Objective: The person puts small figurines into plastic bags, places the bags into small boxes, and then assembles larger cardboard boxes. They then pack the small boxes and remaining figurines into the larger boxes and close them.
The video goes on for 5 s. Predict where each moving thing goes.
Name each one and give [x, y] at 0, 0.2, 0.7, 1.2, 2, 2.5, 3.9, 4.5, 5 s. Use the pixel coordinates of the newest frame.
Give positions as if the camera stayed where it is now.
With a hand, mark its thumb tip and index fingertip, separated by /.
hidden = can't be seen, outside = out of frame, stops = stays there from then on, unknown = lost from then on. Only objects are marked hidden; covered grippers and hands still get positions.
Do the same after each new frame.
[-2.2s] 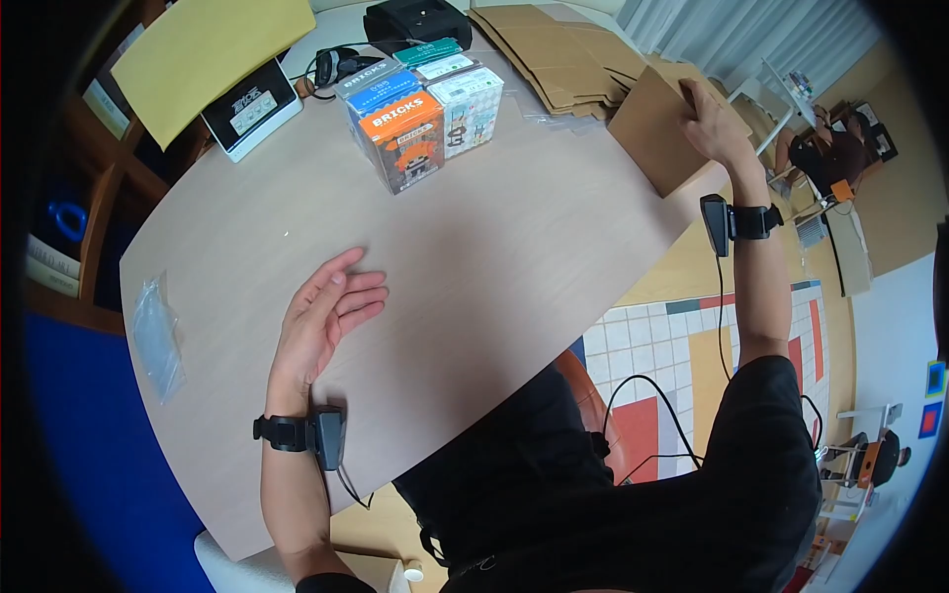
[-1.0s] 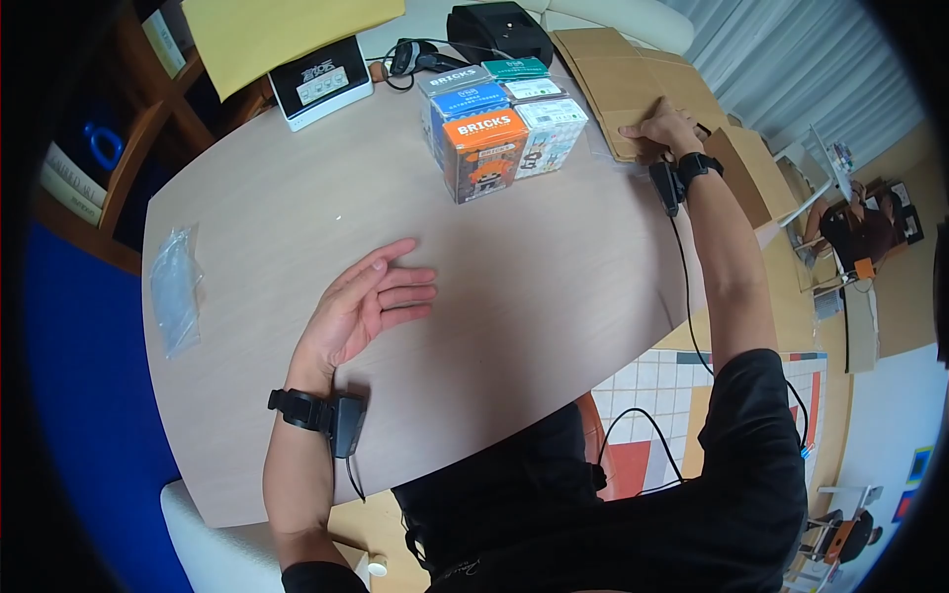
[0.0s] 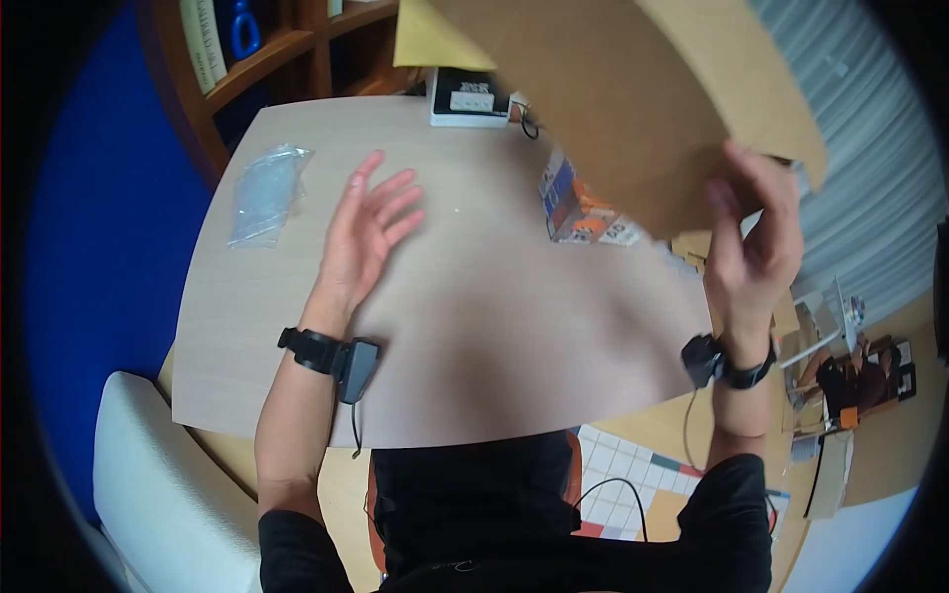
brown cardboard box: [630, 96] [448, 187] [419, 194] [535, 258] [495, 154] [485, 172] [447, 240] [477, 242] [490, 241]
left hand: [354, 172]/[387, 157] [272, 189]/[308, 161] [293, 185]/[324, 175] [375, 209]/[408, 209] [363, 203]/[370, 212] [364, 217]/[383, 219] [356, 234]/[350, 221] [388, 249]/[372, 156] [402, 284]/[409, 240]
right hand: [719, 186]/[726, 149] [635, 217]/[627, 185] [496, 294]/[467, 273] [551, 342]/[583, 155] [739, 223]/[660, 131] [649, 183]/[611, 161] [580, 262]/[551, 188] [578, 248]/[569, 205] [587, 296]/[589, 268]

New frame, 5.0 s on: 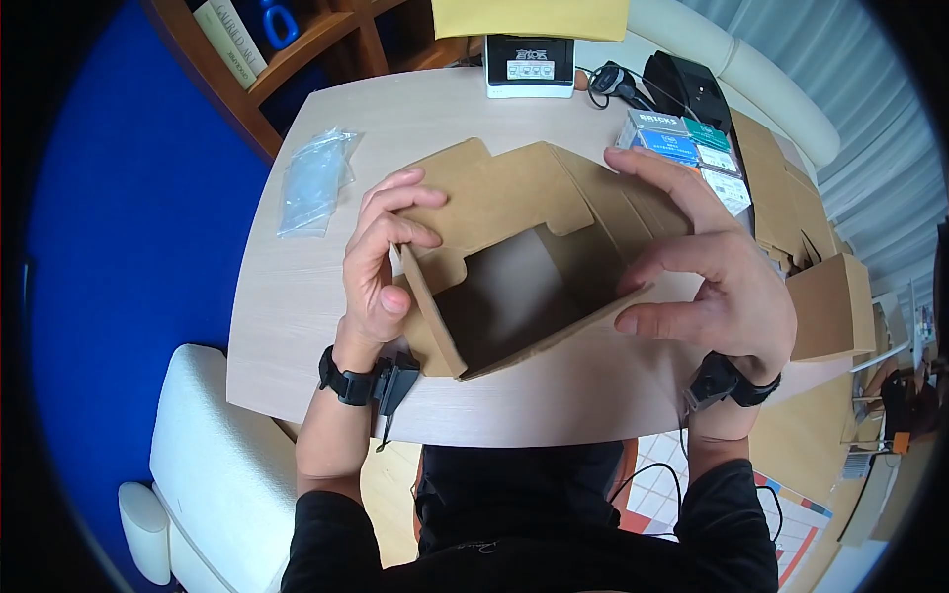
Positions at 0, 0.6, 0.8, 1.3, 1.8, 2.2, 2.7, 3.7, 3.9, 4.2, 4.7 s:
brown cardboard box: [512, 252] [506, 259] [507, 258] [511, 258] [502, 256] [524, 258] [552, 271] [521, 267] [517, 268] [513, 273] [510, 278]
left hand: [401, 309]/[432, 242] [427, 301]/[431, 241] [457, 296]/[450, 241] [453, 282]/[461, 249] [426, 283]/[426, 266] [421, 286]/[431, 275] [469, 289]/[490, 267] [477, 286]/[497, 265] [472, 285]/[489, 263] [468, 288]/[485, 255] [413, 242]/[434, 206]
right hand: [637, 319]/[642, 283] [614, 270]/[596, 202] [601, 270]/[583, 157] [608, 263]/[591, 151] [587, 270]/[579, 177] [681, 202]/[622, 248] [630, 332]/[627, 304] [571, 253]/[567, 208] [570, 240]/[566, 223] [568, 249]/[574, 242] [580, 247]/[581, 178]

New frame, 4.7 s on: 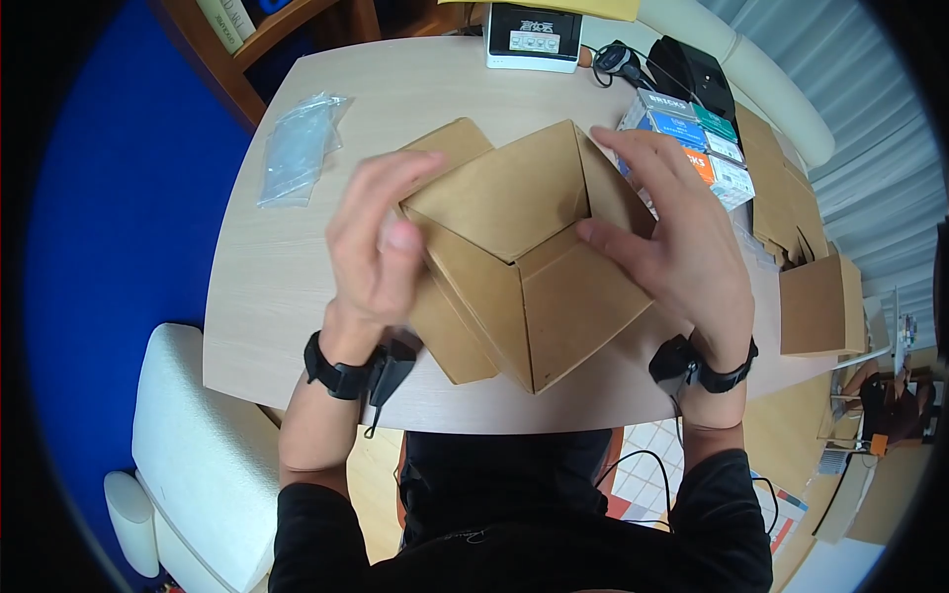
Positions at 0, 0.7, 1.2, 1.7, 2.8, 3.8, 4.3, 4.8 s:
brown cardboard box: [526, 255] [522, 238] [520, 147] [485, 207] [534, 191] [483, 232] [505, 252] [517, 319]
orange BRICKS box: [698, 169] [698, 169] [698, 169] [698, 169] [698, 169] [677, 177] [674, 146] [612, 296]
left hand: [421, 208]/[441, 170] [383, 157]/[412, 176] [357, 165]/[308, 93] [323, 162]/[338, 127] [318, 176]/[365, 161] [356, 147]/[416, 150] [376, 154]/[416, 156] [423, 179]/[442, 214]
right hand: [600, 224]/[607, 150] [631, 170]/[601, 145] [653, 275]/[634, 155] [693, 132]/[671, 140] [739, 258]/[698, 106] [683, 188]/[684, 151] [698, 144]/[704, 126] [614, 307]/[591, 242]

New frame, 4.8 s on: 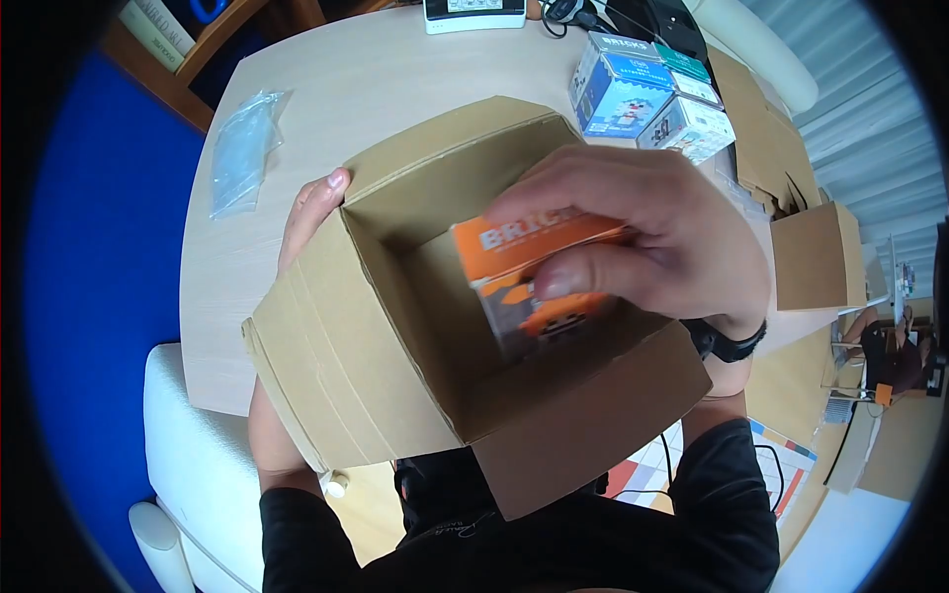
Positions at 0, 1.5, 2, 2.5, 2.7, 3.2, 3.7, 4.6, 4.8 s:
brown cardboard box: [460, 304] [457, 279] [466, 272] [460, 238] [462, 243] [496, 264] [480, 264] [443, 255] [441, 259]
orange BRICKS box: [541, 279] [470, 220] stops
white patterned figurine box: [688, 130] [688, 130] [684, 135] [680, 143] [692, 144] [482, 261] stops
left hand: [336, 168]/[365, 201] [326, 177]/[387, 170] [315, 153]/[365, 153] [325, 159]/[373, 155] [334, 170]/[379, 162] [358, 183]/[395, 167] [334, 182]/[373, 157] [282, 184]/[328, 137] [284, 197]/[336, 147]
right hand: [548, 291]/[512, 214] [764, 478]/[745, 472] [676, 133]/[701, 90] [691, 143]/[700, 106] [709, 125]/[712, 102] [629, 106]/[602, 36] [663, 211]/[618, 125] [596, 282]/[561, 110] [604, 300]/[565, 107]

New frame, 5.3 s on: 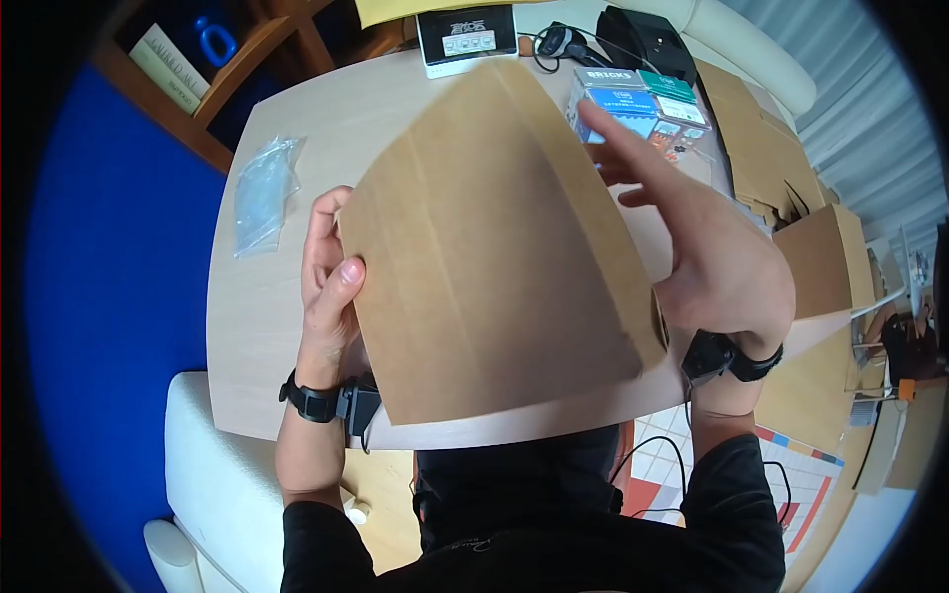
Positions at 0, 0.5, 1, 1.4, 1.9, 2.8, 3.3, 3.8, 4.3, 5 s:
brown cardboard box: [497, 267] [479, 274] [473, 279] [468, 279] [461, 285] [447, 261] [390, 236] [276, 193] [263, 179] [282, 176]
clear plastic bags: [265, 194] [265, 194] [265, 194] [265, 194] [265, 194] [270, 172] [251, 173] [202, 203] [189, 193] [173, 181]
left hand: [358, 258]/[359, 194] [373, 258]/[366, 188] [370, 257]/[362, 188] [366, 259]/[369, 192] [306, 169]/[284, 149] [266, 202]/[264, 175] [245, 214]/[238, 182] [210, 235]/[204, 213] [251, 220]/[241, 199] [188, 206]/[184, 201]
right hand: [625, 295]/[585, 116] [601, 372]/[589, 198] [583, 382]/[553, 217] [592, 378]/[548, 249] [552, 389]/[472, 275] [519, 356]/[447, 249] [439, 320]/[385, 218] [289, 239]/[278, 175] [279, 223]/[261, 160] [484, 280]/[468, 201]

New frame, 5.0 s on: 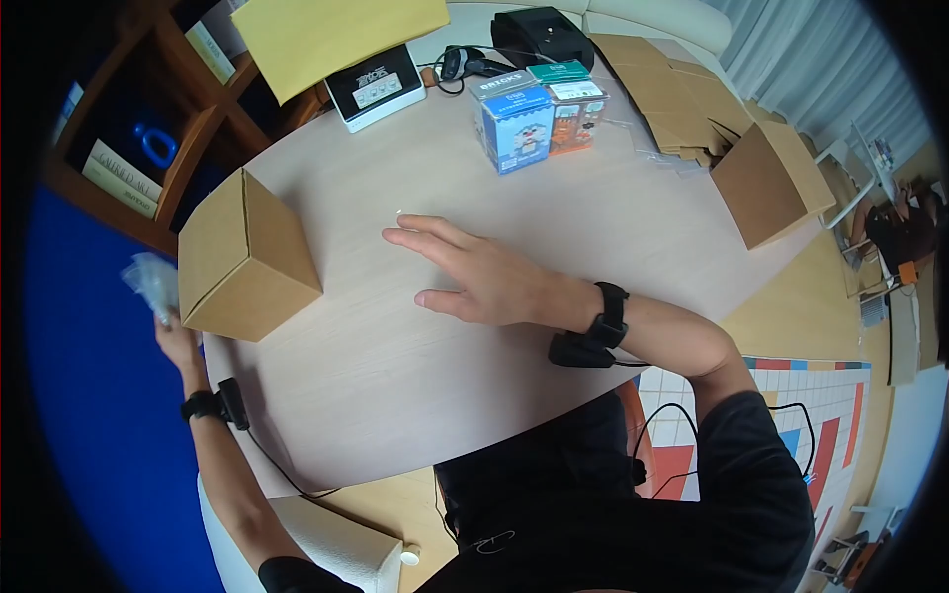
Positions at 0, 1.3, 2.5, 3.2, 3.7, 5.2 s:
clear plastic bags: [153, 283] [619, 113] [628, 126] stops
left hand: [172, 303]/[167, 299] [440, 315]/[441, 275] [432, 310]/[436, 276] stops
right hand: [429, 297]/[395, 234] [624, 79]/[634, 82] [663, 139]/[682, 113] [675, 162]/[706, 125] [696, 138]/[714, 135] [710, 100]/[709, 98]

